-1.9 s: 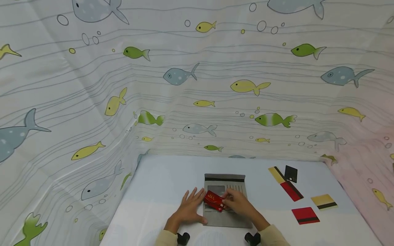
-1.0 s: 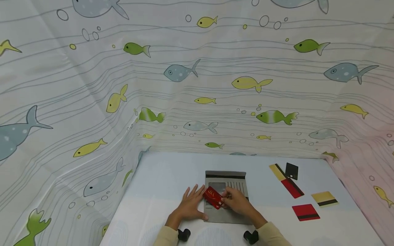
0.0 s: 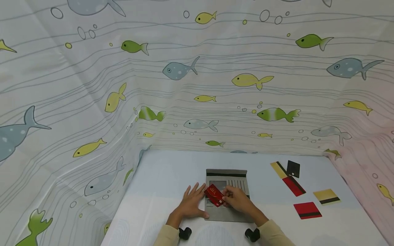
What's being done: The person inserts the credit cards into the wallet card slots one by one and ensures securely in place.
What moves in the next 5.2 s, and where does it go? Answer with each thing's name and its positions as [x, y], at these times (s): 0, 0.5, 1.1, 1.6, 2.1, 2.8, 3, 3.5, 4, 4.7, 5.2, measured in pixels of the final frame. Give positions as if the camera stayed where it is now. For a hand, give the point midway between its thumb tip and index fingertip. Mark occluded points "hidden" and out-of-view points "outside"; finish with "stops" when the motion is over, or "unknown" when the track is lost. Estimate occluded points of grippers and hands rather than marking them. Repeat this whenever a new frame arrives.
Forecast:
red VIP card: [215, 195] [218, 199] [217, 200] [217, 202] stops
right hand: [219, 199] [222, 200] [221, 199] [220, 201] [220, 204] [221, 206] [221, 206] [220, 207] [220, 207] [264, 199] [312, 218]

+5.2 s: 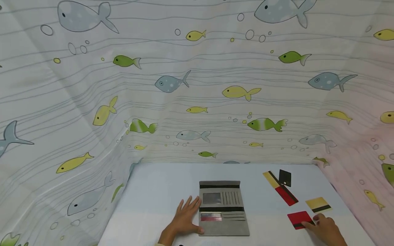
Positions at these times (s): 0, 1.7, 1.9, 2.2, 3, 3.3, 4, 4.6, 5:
red card with black stripe: [301, 220] hidden hidden [268, 209] [234, 200] [231, 201] [233, 206] stops

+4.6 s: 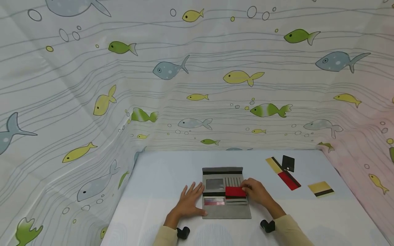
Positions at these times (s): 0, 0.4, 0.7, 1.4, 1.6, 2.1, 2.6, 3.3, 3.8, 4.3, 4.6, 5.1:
right hand: [238, 190] [238, 190] [238, 192] [239, 195] [239, 196] [239, 197] [239, 198] [239, 199] [239, 199] [249, 196] [269, 191] [306, 185]

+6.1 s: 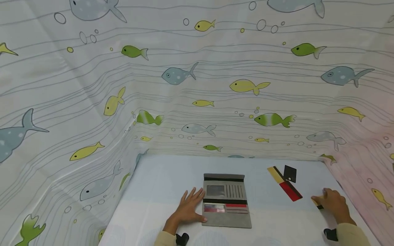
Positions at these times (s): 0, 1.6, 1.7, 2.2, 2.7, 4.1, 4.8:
gold card with black stripe: [321, 201] hidden [316, 199] [281, 197] [258, 197] [235, 200] [238, 202]

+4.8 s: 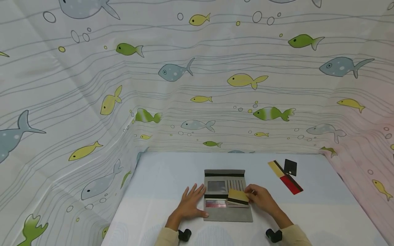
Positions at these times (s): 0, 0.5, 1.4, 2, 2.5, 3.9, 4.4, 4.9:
right hand: [242, 194] [242, 194] [242, 198] [242, 200] stops

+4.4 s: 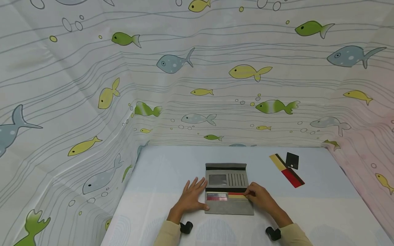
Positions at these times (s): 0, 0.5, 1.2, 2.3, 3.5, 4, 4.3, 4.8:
red card with black stripe: [293, 178] [293, 178] [293, 178] [293, 178] [292, 179] [279, 177] [269, 177] [258, 182]
right hand: [243, 198] [243, 196] [278, 179] [296, 181] [299, 179] [284, 176] [274, 176] [261, 180]

